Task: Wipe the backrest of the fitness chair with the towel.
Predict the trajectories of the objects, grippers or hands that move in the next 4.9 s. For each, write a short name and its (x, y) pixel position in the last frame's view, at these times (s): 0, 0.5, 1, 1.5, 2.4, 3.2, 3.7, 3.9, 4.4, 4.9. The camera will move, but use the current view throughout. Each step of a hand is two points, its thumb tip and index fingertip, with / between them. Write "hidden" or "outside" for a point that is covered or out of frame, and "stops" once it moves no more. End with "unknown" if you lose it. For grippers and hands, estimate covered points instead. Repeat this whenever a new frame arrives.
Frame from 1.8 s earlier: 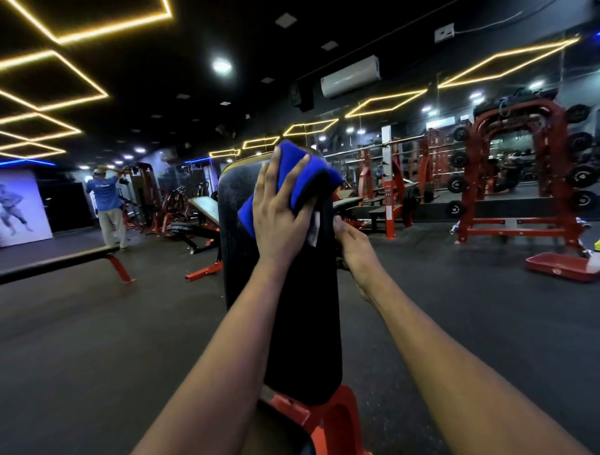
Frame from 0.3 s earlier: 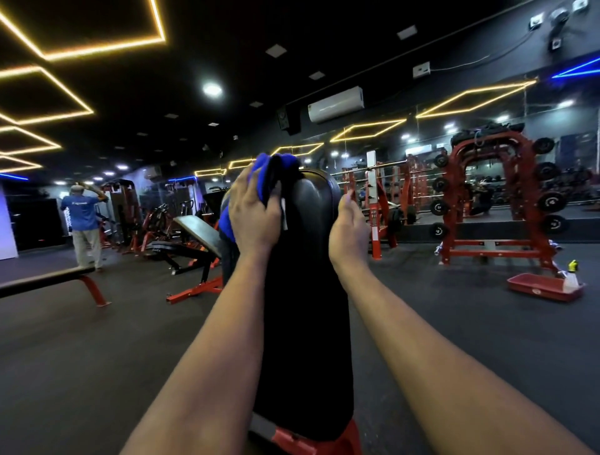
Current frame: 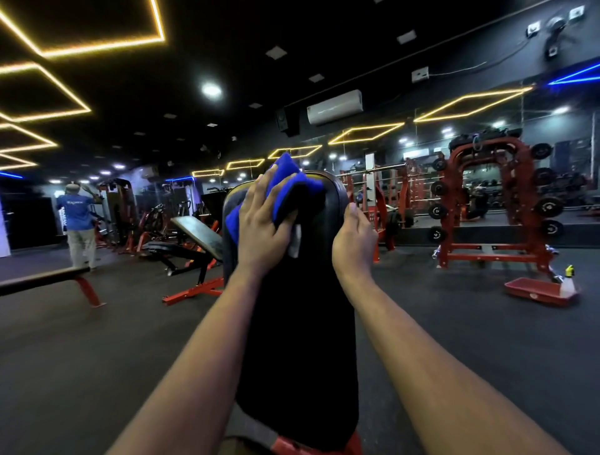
blue and black towel: (283, 192) (245, 195) (240, 231) (245, 270) (233, 338) (316, 192) (292, 199) (244, 187) (316, 200) (225, 225)
left hand: (297, 206)/(293, 177) (255, 202)/(243, 178) (250, 231)/(230, 213) (266, 272)/(242, 248) (250, 334)/(225, 317) (339, 200)/(331, 167) (301, 206)/(292, 174) (251, 186)/(235, 173) (322, 224)/(331, 188) (229, 227)/(219, 217)
right hand: (356, 203)/(338, 212) (357, 204)/(341, 212) (355, 204)/(333, 224) (356, 205)/(334, 227) (356, 242)/(349, 240) (353, 252)/(339, 252) (356, 255)/(348, 257) (361, 254)/(353, 254) (358, 254)/(351, 254) (360, 253)/(343, 260)

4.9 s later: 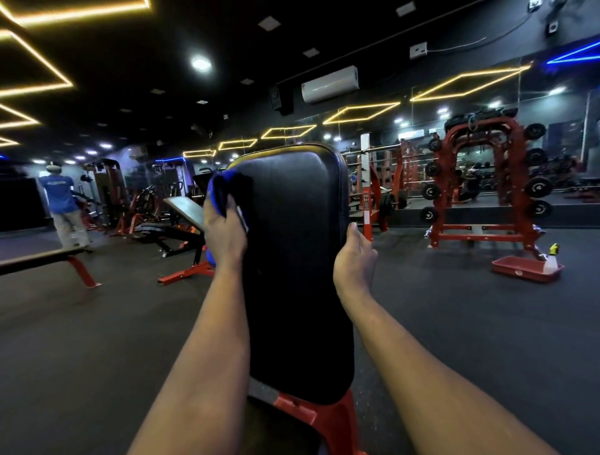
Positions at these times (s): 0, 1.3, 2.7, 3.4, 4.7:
blue and black towel: (225, 197) (231, 263) (292, 338) (306, 237) (289, 164)
left hand: (229, 199)/(218, 190) (241, 264)/(224, 244) (310, 337)/(279, 316) (324, 232)/(302, 203) (297, 169)/(283, 139)
right hand: (357, 223)/(341, 231) (357, 226)/(334, 239) (350, 224)/(333, 230) (352, 243)/(333, 251) (355, 211)/(334, 219)

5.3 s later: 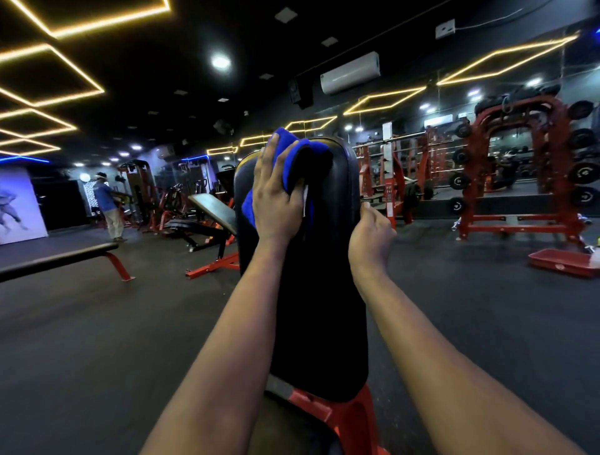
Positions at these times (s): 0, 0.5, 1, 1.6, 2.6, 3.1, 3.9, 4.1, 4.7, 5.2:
blue and black towel: (295, 169) (239, 177) (254, 276) (320, 204) (298, 128) (300, 128) (257, 143) (234, 174) (233, 207) (234, 179)
left hand: (302, 173)/(291, 140) (238, 176)/(227, 170) (268, 275)/(241, 259) (331, 222)/(319, 179) (305, 127)/(298, 134) (299, 128)/(294, 133) (257, 148)/(252, 146) (237, 175)/(241, 178) (237, 205)/(234, 197) (235, 178)/(228, 167)
right hand: (368, 205)/(347, 222) (369, 205)/(351, 228) (369, 205)/(350, 225) (370, 223)/(351, 229) (367, 156)/(353, 170) stops

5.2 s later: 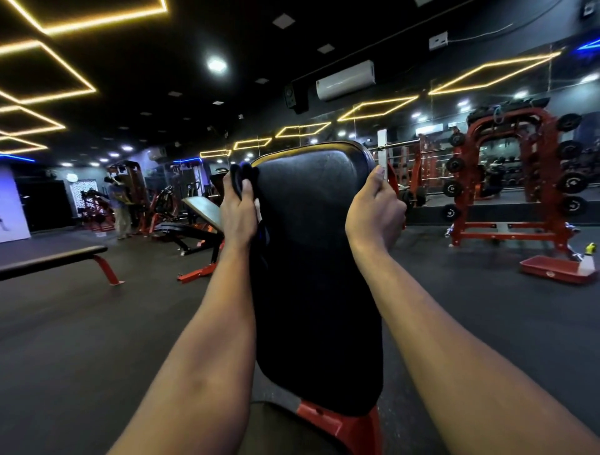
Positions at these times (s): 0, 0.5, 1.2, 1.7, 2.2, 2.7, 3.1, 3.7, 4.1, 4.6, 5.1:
blue and black towel: (244, 183) (245, 292) (253, 342) (278, 363) (310, 390) (349, 393) (346, 329) (367, 370) (387, 404) (368, 352) (364, 249)
left hand: (245, 182)/(238, 171) (248, 296)/(241, 281) (253, 342)/(241, 328) unknown
right hand: (387, 166)/(370, 181) (385, 204)/(372, 209) (387, 243)/(370, 244) (384, 241)/(370, 242) (379, 239)/(363, 245) (400, 257)/(365, 261) (475, 293)/(417, 307) (382, 371)/(384, 361) (410, 357)/(428, 345) (367, 319)/(383, 302) (365, 223)/(388, 205)

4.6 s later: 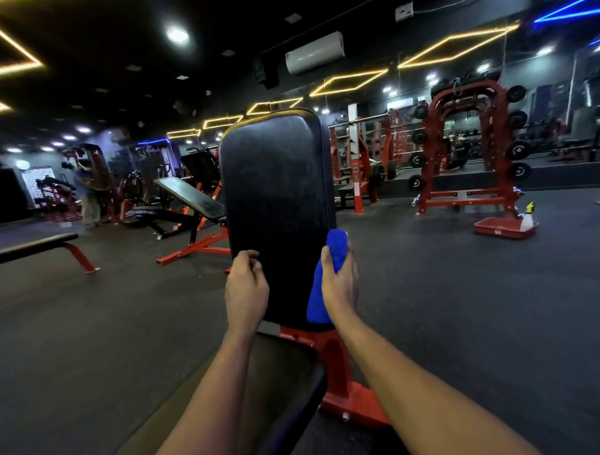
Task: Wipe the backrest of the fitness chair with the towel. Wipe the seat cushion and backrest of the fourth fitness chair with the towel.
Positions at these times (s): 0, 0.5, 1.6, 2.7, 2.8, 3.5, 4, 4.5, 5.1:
blue and black towel: (326, 274) (320, 194) (300, 131) (280, 160) (284, 161) (254, 157) (251, 241) (223, 280) (70, 14)
left hand: (255, 264)/(258, 254) (234, 215)/(223, 211) (214, 152)/(230, 158) (204, 175)/(236, 183) (203, 180)/(235, 191) (176, 176)/(206, 184) (221, 239)/(222, 201) (194, 261)/(195, 264) outside
right hand: (324, 247)/(338, 238) (318, 172)/(338, 158) (292, 122)/(299, 86) (264, 191)/(247, 181) (273, 191)/(255, 178) (232, 176)/(219, 164) (232, 194)/(223, 198) (209, 236)/(216, 223) outside

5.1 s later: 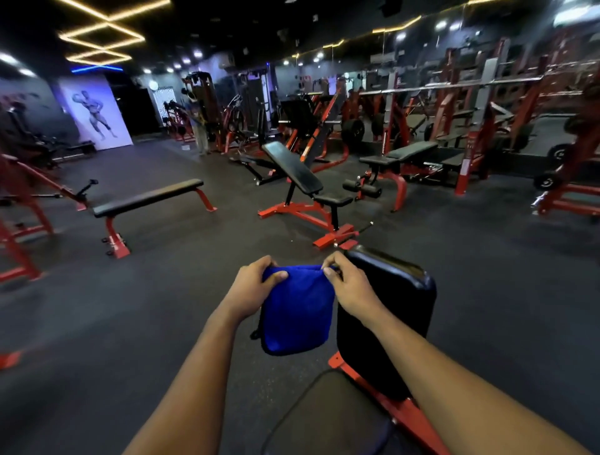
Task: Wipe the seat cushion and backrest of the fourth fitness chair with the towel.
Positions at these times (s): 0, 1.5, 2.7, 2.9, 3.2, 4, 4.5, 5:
blue and black towel: (296, 309) outside (411, 154) (380, 154) (346, 146) (322, 152) (323, 169) (327, 188)
left hand: (284, 273)/(278, 278) (596, 220)/(574, 210) (397, 141)/(394, 143) (363, 144)/(362, 146) (334, 135)/(334, 136) (316, 144)/(315, 145) (324, 155)/(323, 155) (314, 179)/(314, 180)
right hand: (327, 271)/(325, 276) outside (419, 140)/(419, 138) (384, 142)/(385, 137) (349, 136)/(348, 133) (328, 149)/(331, 146) (322, 170)/(327, 168) (328, 186)/(332, 188)

